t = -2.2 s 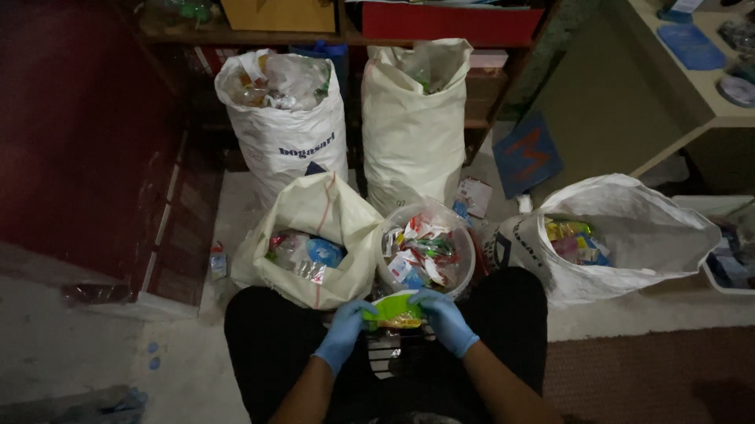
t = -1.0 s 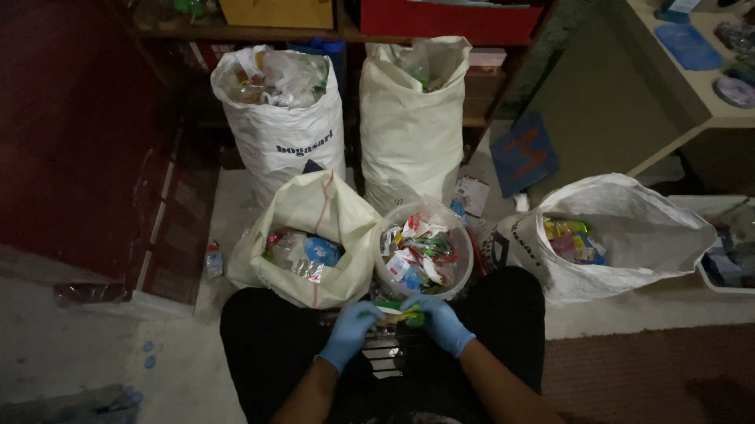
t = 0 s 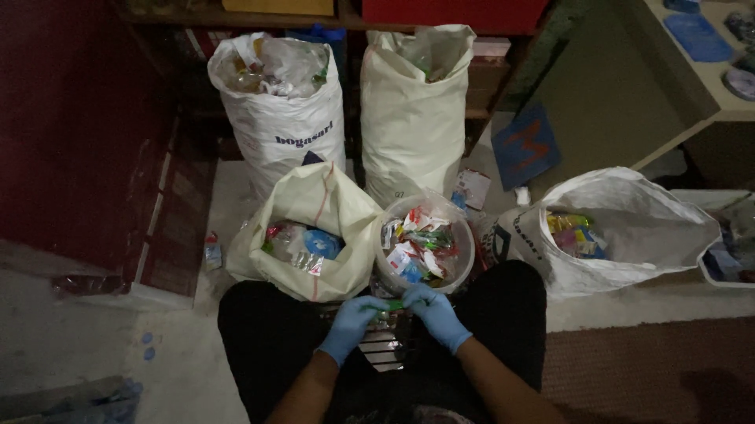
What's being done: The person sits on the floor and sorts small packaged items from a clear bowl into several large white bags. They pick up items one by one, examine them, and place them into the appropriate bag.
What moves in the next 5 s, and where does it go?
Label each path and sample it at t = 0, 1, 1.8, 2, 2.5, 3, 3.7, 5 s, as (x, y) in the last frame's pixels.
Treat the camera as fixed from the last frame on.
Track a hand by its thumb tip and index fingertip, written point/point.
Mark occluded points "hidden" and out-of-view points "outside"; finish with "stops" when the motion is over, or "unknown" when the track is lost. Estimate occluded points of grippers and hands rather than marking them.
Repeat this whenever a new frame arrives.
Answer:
green and yellow wrapper: (392, 306) (391, 306) (429, 271) (431, 244) (537, 222) (614, 239) (567, 221) (567, 221)
left hand: (378, 313)/(389, 307) (388, 308)/(392, 294) (392, 281)/(394, 268) (412, 252)/(415, 244) (528, 222)/(530, 216) (602, 212)/(587, 203) (377, 270)/(378, 263) (380, 292)/(382, 285)
right hand: (406, 305)/(406, 307) (406, 300)/(401, 296) (333, 299)/(336, 288) (305, 317)/(291, 308) (455, 303)/(421, 259) (576, 277)/(528, 236) (424, 250)/(418, 241) (420, 257)/(416, 254)

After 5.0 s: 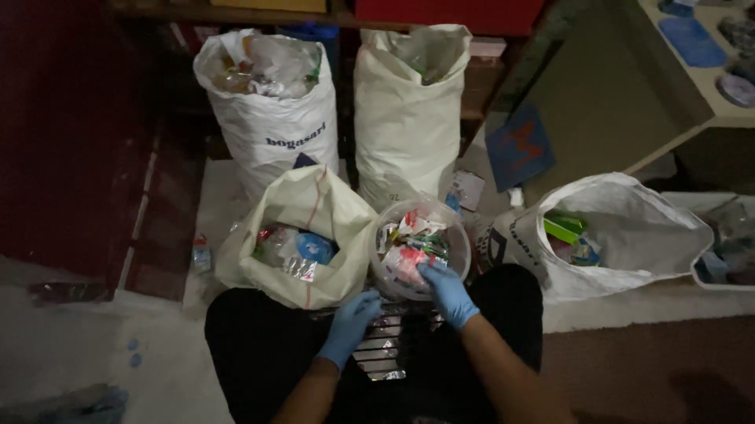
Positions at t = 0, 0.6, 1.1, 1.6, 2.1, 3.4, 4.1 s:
small red wrapper: (409, 260) (381, 298) (386, 294) (392, 287) (394, 301) (527, 244) (619, 234)
left hand: (377, 302)/(379, 295) (380, 299)/(377, 296) (374, 299)/(374, 296) (373, 297)/(373, 295) (372, 291)/(365, 288) (369, 298)/(366, 293) (372, 302)/(378, 301)
right hand: (419, 266)/(414, 263) (385, 294)/(383, 290) (385, 294)/(384, 287) (392, 291)/(393, 281) (404, 300)/(396, 293) (519, 245)/(517, 244) (621, 238)/(624, 224)

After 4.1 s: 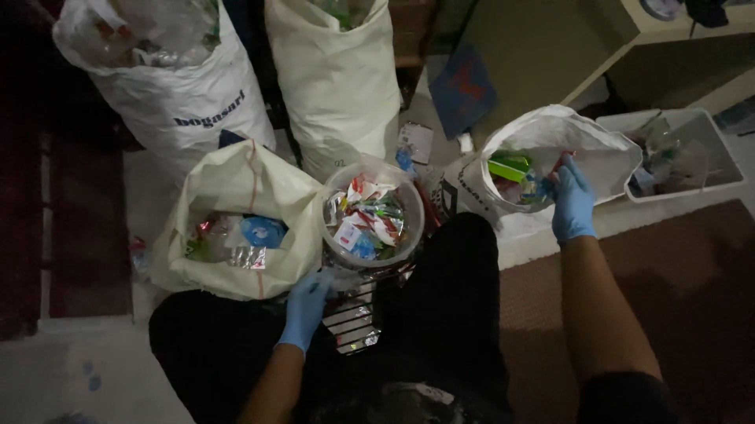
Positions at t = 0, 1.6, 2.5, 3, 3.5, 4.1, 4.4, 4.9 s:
small red wrapper: (560, 165) (504, 184) stops
clear plastic film piece: (341, 279) (333, 278) (339, 287) (363, 247) (548, 179) hidden hidden hidden
right hand: (562, 169)/(564, 154) (345, 287)/(340, 276) (337, 276)/(334, 277) (371, 254)/(374, 260) (539, 204)/(551, 180) (452, 218)/(453, 199) (366, 257)/(366, 236) (381, 249)/(378, 237)

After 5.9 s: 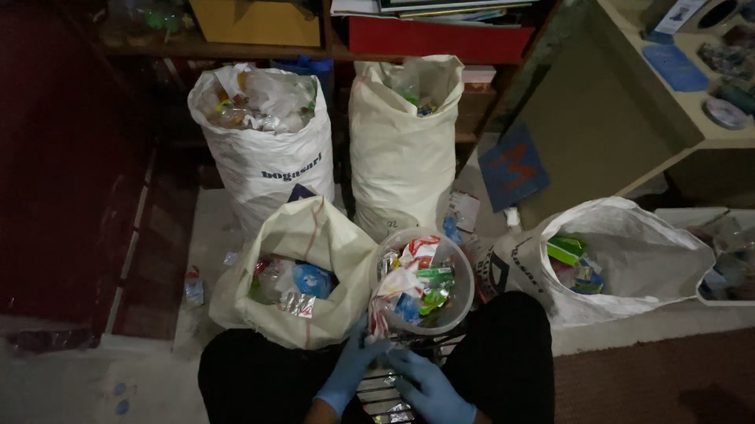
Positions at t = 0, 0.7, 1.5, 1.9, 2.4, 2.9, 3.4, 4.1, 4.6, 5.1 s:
white plastic bag with red print: (394, 297) (383, 312) (394, 319) (396, 326) (402, 337) (383, 344) (386, 341) (482, 253) (539, 259) (471, 281)
left hand: (388, 338)/(379, 310) (354, 321)/(359, 324) (353, 323)/(362, 323) (358, 321)/(371, 313) (371, 336)/(371, 316) (340, 333)/(348, 327) (349, 341)/(353, 321) (426, 263)/(427, 241) (494, 280)/(519, 252) (380, 288)/(423, 298)
right hand: (391, 375)/(381, 357) (417, 328)/(419, 330) (431, 320)/(429, 307) (434, 315)/(431, 314) (431, 322)/(424, 322) (422, 327)/(417, 316) (420, 322)/(421, 298) (540, 249)/(553, 235) (552, 288)/(576, 231) (553, 290)/(560, 292)

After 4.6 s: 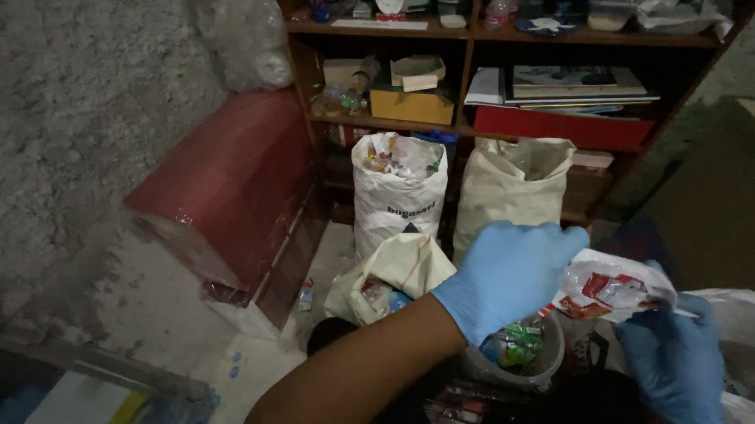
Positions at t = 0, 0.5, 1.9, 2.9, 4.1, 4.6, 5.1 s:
white plastic bag with red print: (608, 289) (538, 292) (465, 338) (466, 361) (468, 347) (662, 351) (737, 363)
left hand: (550, 264)/(569, 246) (469, 262)/(498, 270) (492, 331)/(492, 316) (465, 330)/(506, 323) (479, 344)/(473, 345) (459, 377)/(458, 377) (464, 404)/(453, 377)
right hand: (626, 329)/(655, 281) (621, 323)/(626, 322) (460, 341)/(451, 332) (472, 359)/(463, 334) (479, 358)/(472, 339) (673, 355)/(683, 347) outside

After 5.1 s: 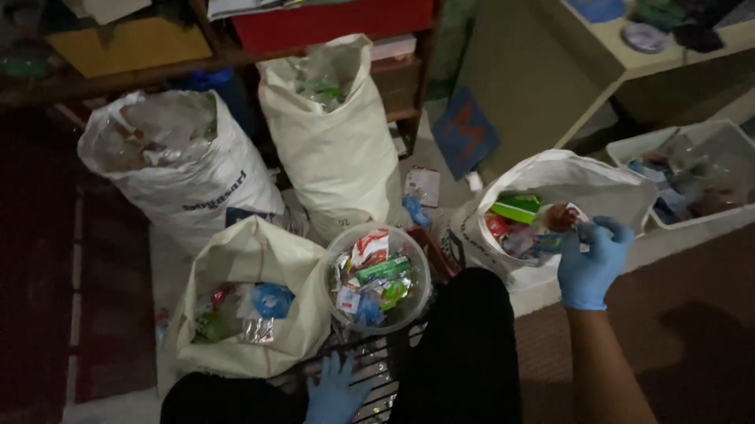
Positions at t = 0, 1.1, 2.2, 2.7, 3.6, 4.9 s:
white plastic bag with red print: (559, 220) (509, 235) stops
small clear wrapper: hidden (382, 288) (366, 322) (365, 320) (411, 273) hidden
left hand: (370, 383)/(351, 357) (371, 389)/(356, 356) (359, 350)/(363, 359) (364, 350)/(364, 345) (362, 359)/(364, 362) (357, 354)/(362, 359)
right hand: (575, 230)/(576, 227) (384, 280)/(388, 282) (365, 323)/(358, 316) (363, 324)/(359, 321) (404, 281)/(405, 275) (365, 311)/(369, 293)

